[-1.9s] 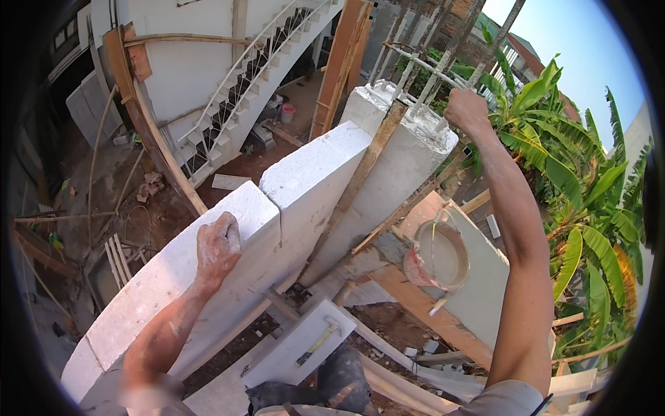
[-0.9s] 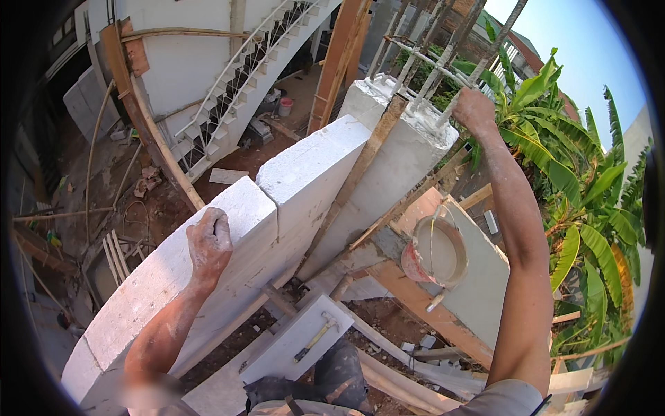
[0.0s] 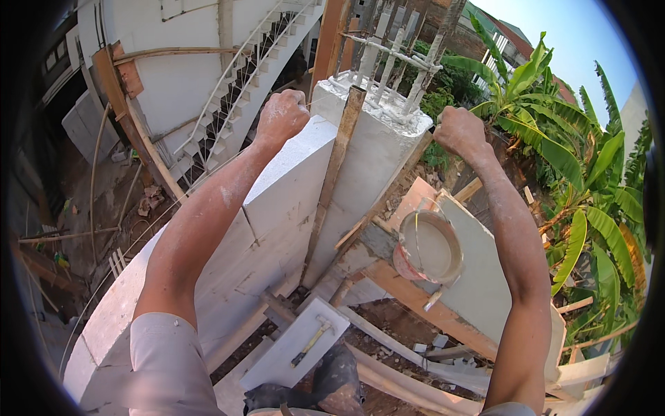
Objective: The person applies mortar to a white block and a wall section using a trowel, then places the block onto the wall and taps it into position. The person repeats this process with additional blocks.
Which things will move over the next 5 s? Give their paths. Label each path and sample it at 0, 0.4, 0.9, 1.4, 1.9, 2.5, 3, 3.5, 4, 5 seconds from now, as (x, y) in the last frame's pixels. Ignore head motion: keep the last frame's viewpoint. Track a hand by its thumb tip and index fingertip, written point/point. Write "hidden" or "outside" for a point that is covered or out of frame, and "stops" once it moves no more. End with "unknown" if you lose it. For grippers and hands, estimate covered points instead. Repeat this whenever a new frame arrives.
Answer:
thin white string line: (133, 244) (157, 208) (163, 198) (192, 188) (218, 178) (323, 115) (317, 121) (324, 115) (320, 119) (324, 114)
left hand: (298, 107)/(300, 107) (323, 95)/(324, 92) (333, 92)/(331, 89) (342, 144)/(341, 124) (367, 107)/(354, 98) (363, 92)/(363, 87) (366, 95)/(354, 81) (363, 94)/(359, 86) (367, 96)/(363, 88) (363, 95)/(365, 89)
right hand: (444, 131)/(449, 127) (439, 153)/(440, 153) (407, 187)/(408, 184) (378, 184)/(378, 180) (313, 117)/(319, 120) (318, 53)/(324, 54) (348, 58)/(353, 58) (373, 58)/(375, 53) (364, 81)/(376, 69) (388, 70)/(392, 65)

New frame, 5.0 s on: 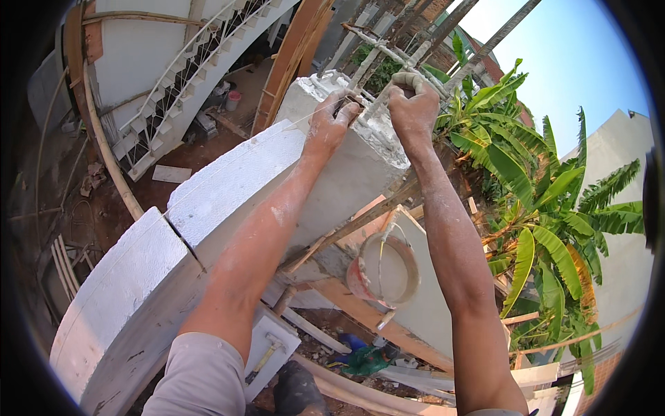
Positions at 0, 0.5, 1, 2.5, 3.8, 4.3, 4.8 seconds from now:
thin white string line: (298, 122) (296, 117) (289, 119) (291, 122) (183, 195) (114, 187) (114, 187)
left hand: (351, 106)/(353, 98) (352, 106)/(350, 96) (350, 105)/(349, 94) (356, 105)/(355, 95) (353, 130)/(328, 108) (218, 403)/(216, 399) outside
right hand: (394, 85)/(397, 80) (378, 93)/(392, 89) (390, 82)/(382, 78) (390, 121)/(392, 121) (383, 184)/(402, 178) (309, 330)/(300, 333) outside

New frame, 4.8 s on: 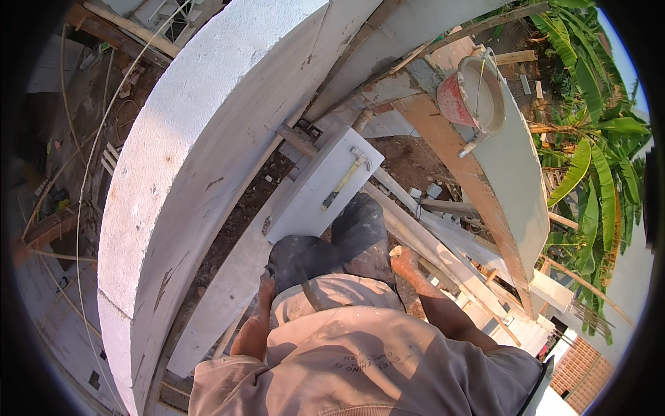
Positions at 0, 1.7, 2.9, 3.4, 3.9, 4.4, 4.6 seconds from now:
claw hammer: (345, 180) (364, 237) (378, 222) (398, 255) (455, 149) outside outside
thin metal pin: hidden hidden (333, 188) outside outside outside outside
left hand: (273, 270)/(273, 267) (259, 267)/(259, 266) (286, 207)/(304, 191) outside outside outside outside
right hand: (394, 259)/(396, 257) (362, 238)/(367, 238) (373, 234)/(377, 235) (385, 263)/(387, 265) (432, 174)/(436, 166) (438, 21)/outside (424, 8)/outside

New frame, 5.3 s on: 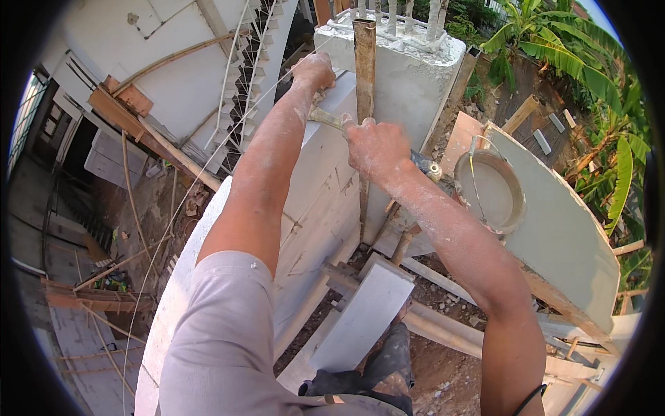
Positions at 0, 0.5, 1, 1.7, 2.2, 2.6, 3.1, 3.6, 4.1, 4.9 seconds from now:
claw hammer: (337, 123) (338, 121) (351, 119) (349, 119) (336, 123) (341, 124) (336, 123) (336, 128) (329, 124) (319, 161)
left hand: (327, 83)/(323, 69) (336, 89)/(328, 73) (348, 83)/(328, 70) (346, 84)/(325, 74) (321, 75)/(322, 71) (328, 75)/(328, 71) (329, 77)/(326, 69) (328, 79)/(326, 70) (330, 86)/(318, 66) (331, 88)/(314, 63)
right hand: (357, 145)/(350, 128) (367, 142)/(357, 120) (369, 136)/(367, 116) (370, 137)/(370, 119) (364, 151)/(360, 122) (367, 144)/(356, 120) (365, 140)/(351, 119) (364, 148)/(352, 124) (360, 148)/(345, 123) (358, 152)/(344, 133)

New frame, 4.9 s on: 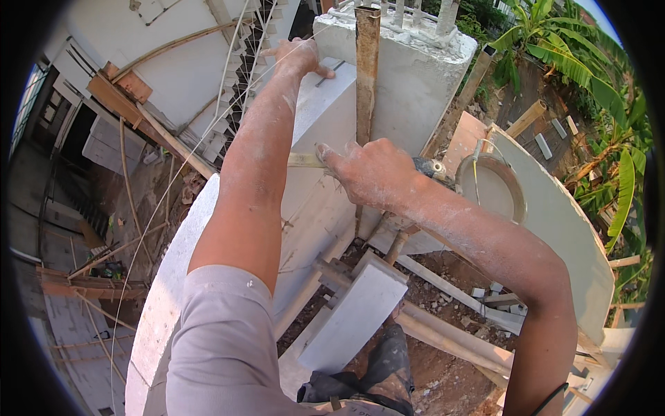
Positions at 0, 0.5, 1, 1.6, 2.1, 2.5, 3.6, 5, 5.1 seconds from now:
claw hammer: (312, 160) (325, 114) (309, 157) (304, 171) (330, 117) (316, 137) (342, 106) (298, 162) (323, 134)
right hand: (355, 153)/(341, 130) (350, 153)/(341, 125) (347, 168)/(329, 141) (351, 165)/(341, 147) (357, 158)/(349, 134) (348, 161)/(332, 132) (339, 171)/(335, 152) (345, 165)/(332, 146) (342, 167)/(328, 148)

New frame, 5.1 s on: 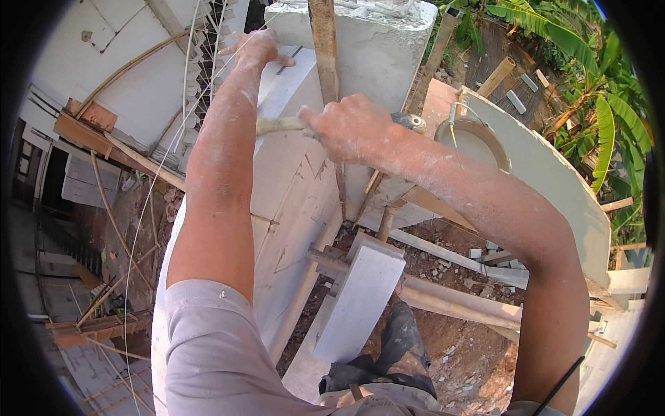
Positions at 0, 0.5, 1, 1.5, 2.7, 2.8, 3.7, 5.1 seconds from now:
claw hammer: (291, 125) (278, 135) (295, 100) (286, 139) (273, 161) (304, 92) (310, 89) (276, 161)
right hand: (317, 155)/(298, 139) (322, 151)/(314, 136) (314, 158)/(301, 136) (325, 148)/(311, 128) (310, 165)/(301, 148) (315, 153)/(306, 131) (332, 124)/(321, 110) (325, 150)/(320, 135)

